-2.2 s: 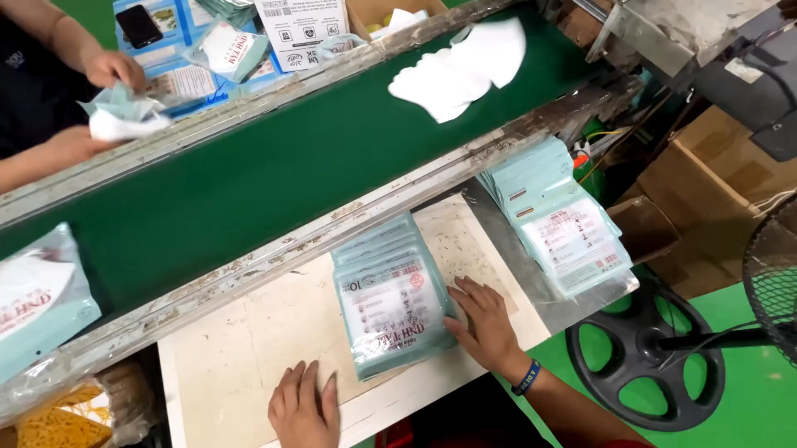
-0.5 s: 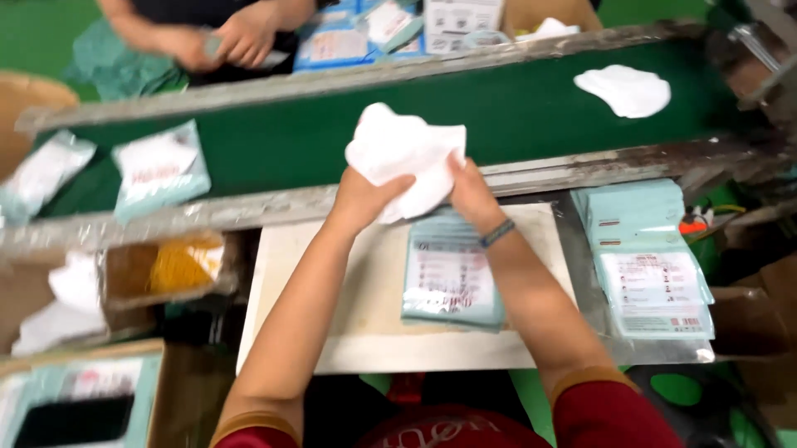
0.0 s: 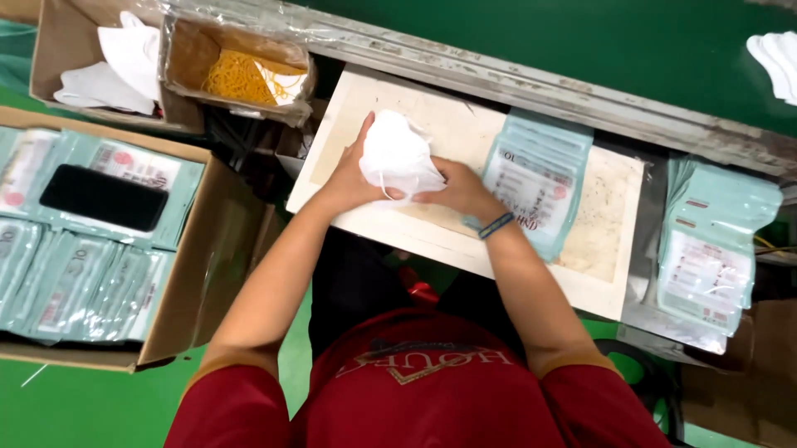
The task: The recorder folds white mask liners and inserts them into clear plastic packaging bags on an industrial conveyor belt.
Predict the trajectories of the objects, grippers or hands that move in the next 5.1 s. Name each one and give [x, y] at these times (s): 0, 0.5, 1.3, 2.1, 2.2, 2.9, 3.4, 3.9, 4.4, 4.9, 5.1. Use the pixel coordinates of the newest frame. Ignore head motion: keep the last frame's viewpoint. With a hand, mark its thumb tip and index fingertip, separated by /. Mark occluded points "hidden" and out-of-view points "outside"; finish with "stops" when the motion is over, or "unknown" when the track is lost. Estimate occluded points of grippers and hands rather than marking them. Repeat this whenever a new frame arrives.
stack of white masks: [398, 156] [412, 194] [445, 222] [478, 309] [482, 309] [452, 202] [459, 191] [455, 314] [467, 285] [472, 287] [484, 284]
teal printed plastic bag: [528, 199] [528, 199] [528, 199] [525, 200] [525, 200] [535, 191] [532, 191] [458, 307] [473, 277] [480, 278] [493, 274]
left hand: [401, 202]/[373, 113] [403, 215]/[393, 175] [422, 254]/[424, 221] [460, 298]/[461, 294] [460, 290]/[465, 286] [464, 204]/[460, 186] [469, 215]/[471, 194] [450, 295]/[454, 294] [459, 270]/[452, 270] [472, 266]/[462, 259] [478, 277]/[464, 267]
right hand: [418, 205]/[412, 168] [420, 215]/[427, 174] [422, 256]/[419, 221] [518, 239]/[517, 224] [514, 236]/[510, 215] [473, 220]/[485, 179] [454, 233]/[472, 193] [461, 268]/[461, 234] [482, 252]/[482, 244] [524, 239]/[525, 230] [557, 229]/[556, 225]

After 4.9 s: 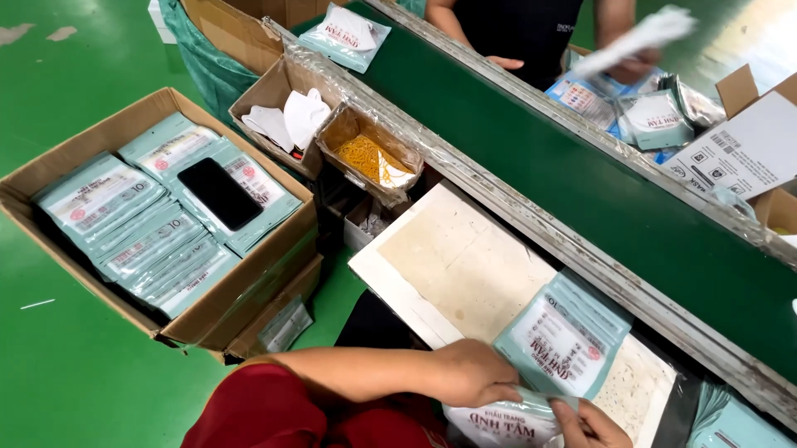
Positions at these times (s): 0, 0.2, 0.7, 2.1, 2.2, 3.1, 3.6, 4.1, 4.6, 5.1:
stack of white masks: [498, 423] [506, 428] [530, 447] [492, 95] stops
teal printed plastic bag: [508, 418] [519, 422] [548, 438] [498, 102] stops
stack of white masks: hidden hidden hidden outside outside outside outside outside [660, 250] [685, 261]
left hand: [517, 398]/[505, 388] [522, 409]/[506, 396] [520, 415]/[499, 405] [466, 274]/[472, 258] [463, 286]/[472, 277] [466, 287]/[470, 283] [461, 289]/[467, 286] [465, 298]/[470, 294] [577, 252]/[554, 226] [634, 260]/[623, 212]
right hand: [556, 404]/[559, 397] [586, 415]/[585, 411] unknown

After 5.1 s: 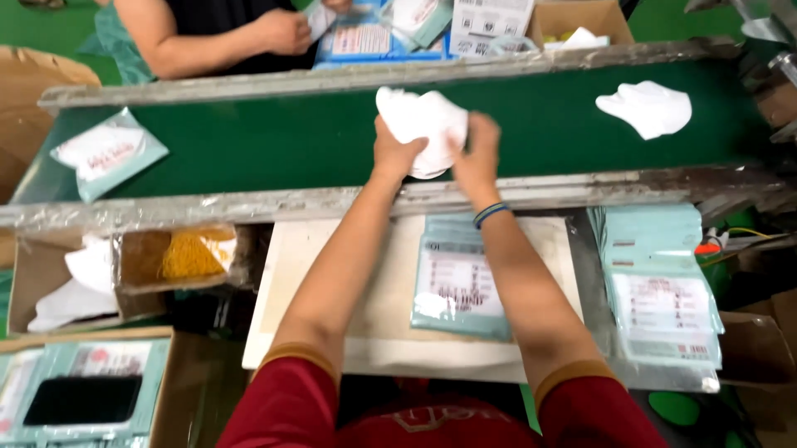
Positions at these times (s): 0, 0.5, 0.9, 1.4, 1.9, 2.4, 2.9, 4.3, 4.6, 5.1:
stack of white masks: [421, 128] [342, 288] [337, 307] [351, 303] [349, 302] [388, 362] [446, 382] [427, 297] [442, 392] [431, 388]
teal printed plastic bag: [458, 286] [458, 286] [458, 286] [458, 286] [458, 286] [438, 265] [440, 263] [415, 306] [423, 383] [429, 378]
left hand: [425, 142]/[388, 114] [354, 305]/[314, 236] [361, 317]/[336, 272] [359, 302]/[349, 274] [352, 353]/[349, 291] [384, 362]/[390, 340] [442, 373]/[455, 359] [403, 318]/[409, 301] [413, 367]/[422, 346] [412, 363]/[408, 344]
right hand: [445, 137]/[457, 124] [386, 305]/[363, 264] [372, 308]/[354, 270] [381, 304]/[373, 271] [382, 327]/[376, 297] [475, 313]/[462, 305] [459, 295]/[448, 277] [393, 360]/[389, 315] [422, 381]/[416, 344] [434, 360]/[432, 353]

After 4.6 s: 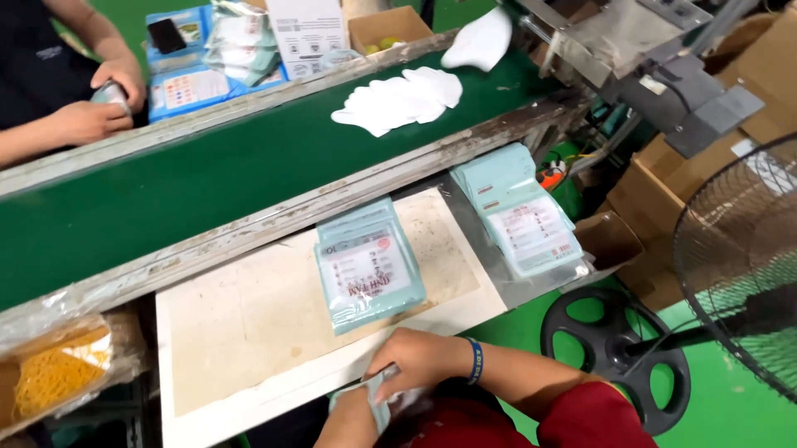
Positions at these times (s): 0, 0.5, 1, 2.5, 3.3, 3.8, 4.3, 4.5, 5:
stack of white masks: [401, 398] [386, 401] [382, 408] [24, 225] [24, 225] hidden hidden hidden hidden
teal printed plastic bag: [380, 398] [382, 390] [378, 397] [37, 223] [37, 223] hidden hidden hidden hidden
stack of white masks: [398, 102] [398, 102] [398, 102] [325, 130] [275, 267] [289, 342] [301, 359] outside [391, 380]
left hand: [368, 388]/[369, 364] [362, 385]/[353, 368] [358, 399]/[354, 387] [258, 218]/[227, 207] [286, 294]/[268, 261] [298, 352]/[265, 323] [289, 420]/[262, 344] [291, 402]/[277, 371] [393, 375]/[386, 331]
right hand: [377, 396]/[359, 364] [380, 372]/[377, 366] [393, 377]/[381, 371] [345, 153]/[364, 135] [328, 278]/[298, 237] [299, 337]/[271, 317] [334, 370]/[315, 351] [354, 357]/[337, 347] [389, 312]/[387, 306]

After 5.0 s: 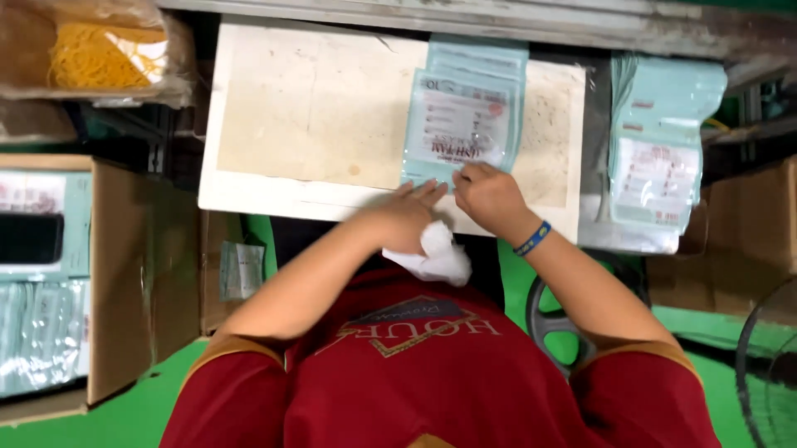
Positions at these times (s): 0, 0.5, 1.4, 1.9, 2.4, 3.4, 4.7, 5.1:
stack of white masks: [433, 258] [438, 253] [426, 205] [446, 258] [441, 266] outside stops
teal printed plastic bag: [458, 131] [454, 165] [409, 215] [443, 249] [446, 256] outside stops
stack of white masks: outside outside outside hidden hidden outside [333, 162] [356, 166]
left hand: [431, 252]/[443, 208] [438, 251]/[446, 205] [420, 221]/[434, 203] [430, 252]/[434, 226] [425, 245]/[417, 239] outside [354, 187]/[323, 128] [363, 187]/[340, 138]
right hand: [458, 192]/[459, 185] [460, 174]/[442, 165] [402, 276]/[377, 236] [456, 241]/[453, 224] [475, 232]/[469, 219] outside [376, 196]/[355, 138] [371, 181]/[383, 152]

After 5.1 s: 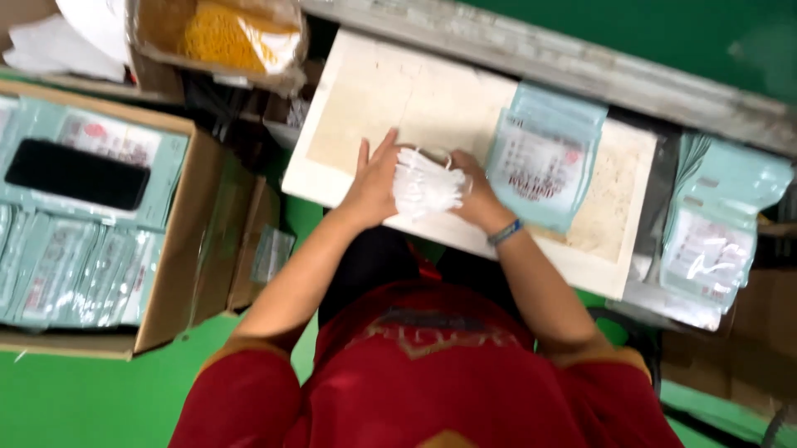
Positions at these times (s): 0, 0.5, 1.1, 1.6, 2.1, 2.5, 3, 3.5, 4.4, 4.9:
stack of white masks: [427, 184] [488, 179] [500, 256] [501, 292] [483, 221] [469, 209] [496, 264] [538, 314] [555, 323] outside
teal printed plastic bag: [539, 168] [539, 168] [535, 177] [539, 180] [562, 180] [537, 183] [486, 265] [516, 293] [538, 302] outside
left hand: [422, 205]/[413, 155] [442, 241]/[439, 155] [450, 250]/[472, 217] [474, 287]/[482, 271] [472, 211]/[474, 197] [469, 216]/[472, 203] [479, 283]/[487, 281] [494, 264]/[494, 226] [504, 278]/[483, 272] [382, 43]/[380, 49]
right hand: [426, 200]/[443, 176] [443, 217]/[438, 173] [524, 229]/[525, 224] [526, 211]/[519, 194] [512, 217]/[513, 191] [477, 234]/[485, 192] [468, 294]/[469, 245] [503, 258]/[499, 255] [561, 271]/[550, 263] [599, 247]/[606, 229]

